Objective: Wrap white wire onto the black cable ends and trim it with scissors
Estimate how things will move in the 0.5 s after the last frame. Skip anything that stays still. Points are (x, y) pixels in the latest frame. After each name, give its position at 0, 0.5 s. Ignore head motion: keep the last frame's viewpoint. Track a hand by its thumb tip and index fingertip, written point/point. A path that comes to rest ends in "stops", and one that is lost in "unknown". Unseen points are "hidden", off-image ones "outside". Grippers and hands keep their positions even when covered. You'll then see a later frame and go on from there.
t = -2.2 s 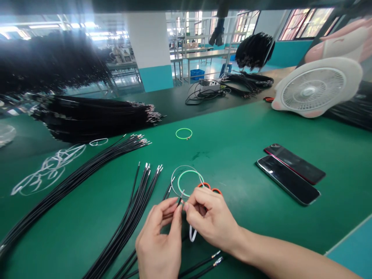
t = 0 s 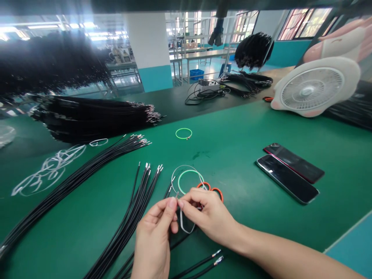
right hand: (181, 200)/(180, 213) (181, 199)/(179, 202)

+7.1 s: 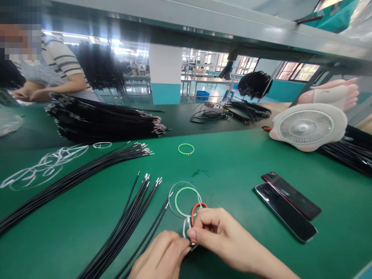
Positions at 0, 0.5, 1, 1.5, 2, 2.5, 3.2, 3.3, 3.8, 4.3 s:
orange-handled scissors: (196, 212) (196, 212) (196, 212) (198, 232) (206, 232) (223, 234) (210, 231) (211, 232) (245, 250) (226, 260)
white wire strip: (186, 226) (187, 228) (185, 227) (182, 218) (179, 214) (184, 222) (166, 207) (166, 209) (178, 219) (189, 236)
black cable with metal tip: hidden hidden hidden (182, 233) (175, 227) (180, 236) (160, 217) (161, 217) (178, 234) (189, 253)
right hand: (186, 233)/(200, 242) (189, 228)/(198, 245) (191, 239)/(191, 244) (205, 227)/(196, 233) (218, 226)/(194, 216) (216, 236)/(207, 232) (218, 212)/(216, 212) (217, 219)/(213, 215) (243, 256)/(223, 238) (216, 272)/(219, 248)

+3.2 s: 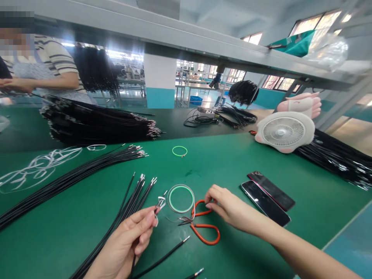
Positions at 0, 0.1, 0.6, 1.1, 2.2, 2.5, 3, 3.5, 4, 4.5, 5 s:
orange-handled scissors: (201, 223) (201, 224) (229, 234) (214, 244) (211, 245) (216, 230) (222, 227) (230, 223) stops
white wire strip: (162, 203) (162, 205) (173, 214) (183, 229) (182, 232) (180, 234) (180, 234) (180, 234) (181, 236) (189, 192) (183, 202)
black cable with metal tip: (156, 212) (157, 213) (171, 227) (182, 242) (181, 244) (182, 244) (189, 247) (186, 244) (184, 246) (176, 249) (181, 254)
left hand: (156, 214)/(158, 209) (156, 214)/(157, 209) (175, 226)/(175, 226) (186, 244)/(184, 246) (186, 243)/(184, 249) (190, 252)/(180, 254) (195, 258)/(182, 257) (193, 250)/(179, 255) (192, 253)/(183, 250) (194, 278)/(183, 236) unknown
right hand: (209, 207)/(206, 208) (208, 214)/(205, 210) (229, 243)/(212, 229) (206, 258)/(209, 238) (202, 244)/(210, 236) (215, 228)/(210, 221) (201, 224)/(204, 235) (197, 251)/(196, 244) (184, 241)/(187, 233) (191, 187)/(192, 192) (184, 209)/(192, 214)

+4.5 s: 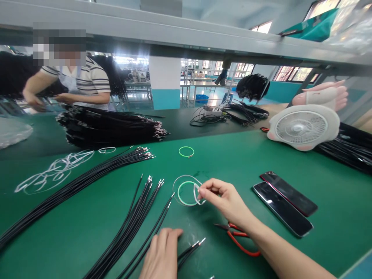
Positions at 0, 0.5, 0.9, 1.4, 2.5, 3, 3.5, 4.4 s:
white wire strip: (197, 195) (191, 204) (191, 238) (190, 221) (185, 250) (185, 242) (178, 221) (181, 227)
black cable with metal tip: (185, 254) (190, 261) (198, 270) stops
black cable with metal tip: (148, 246) (148, 246) (148, 246) (148, 246) hidden (180, 225) (180, 224) (178, 222)
right hand: (199, 189)/(200, 194) (192, 213)/(200, 218) (183, 226)/(194, 229) (183, 219)/(189, 222) (180, 223)/(183, 227) (182, 217)/(185, 220) (180, 221)/(185, 226) (182, 217)/(186, 225)

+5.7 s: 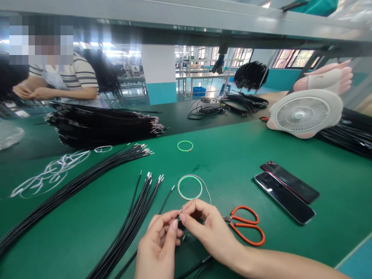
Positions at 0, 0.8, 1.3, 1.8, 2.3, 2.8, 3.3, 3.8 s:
white wire strip: (184, 234) (179, 238) (179, 254) (172, 255) (174, 254) (175, 259) (174, 200) (182, 211)
black cable with metal tip: (177, 217) (176, 212) (175, 213) (175, 211) (175, 213) (175, 215) (183, 221) (188, 226)
left hand: (179, 217)/(179, 211) (176, 211)/(176, 210) (175, 210)/(176, 215) (175, 208)/(175, 211) (175, 211)/(175, 219) (177, 212)/(178, 225) (178, 222)/(183, 226) (183, 226)/(192, 228)
right hand: (180, 213)/(185, 220) (178, 213)/(183, 219) (178, 216)/(185, 223) (179, 215)/(184, 221) (179, 216)/(185, 223) (179, 216)/(183, 223) (193, 201)/(191, 203) (185, 215)/(194, 225)

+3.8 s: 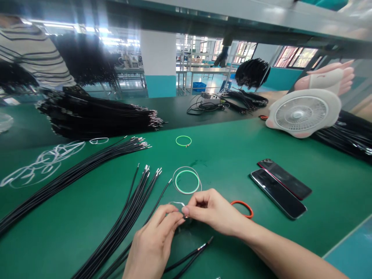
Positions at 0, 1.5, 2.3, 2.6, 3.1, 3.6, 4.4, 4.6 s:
orange-handled scissors: (242, 210) hidden hidden (233, 221) (231, 217) (212, 223) (209, 221) (208, 209)
white wire strip: (178, 204) hidden (166, 208) (168, 202) (172, 206) (176, 208) (173, 208) (168, 204)
black cable with metal tip: (184, 219) hidden (180, 215) (181, 212) (185, 217) (187, 224) (189, 224) (190, 229)

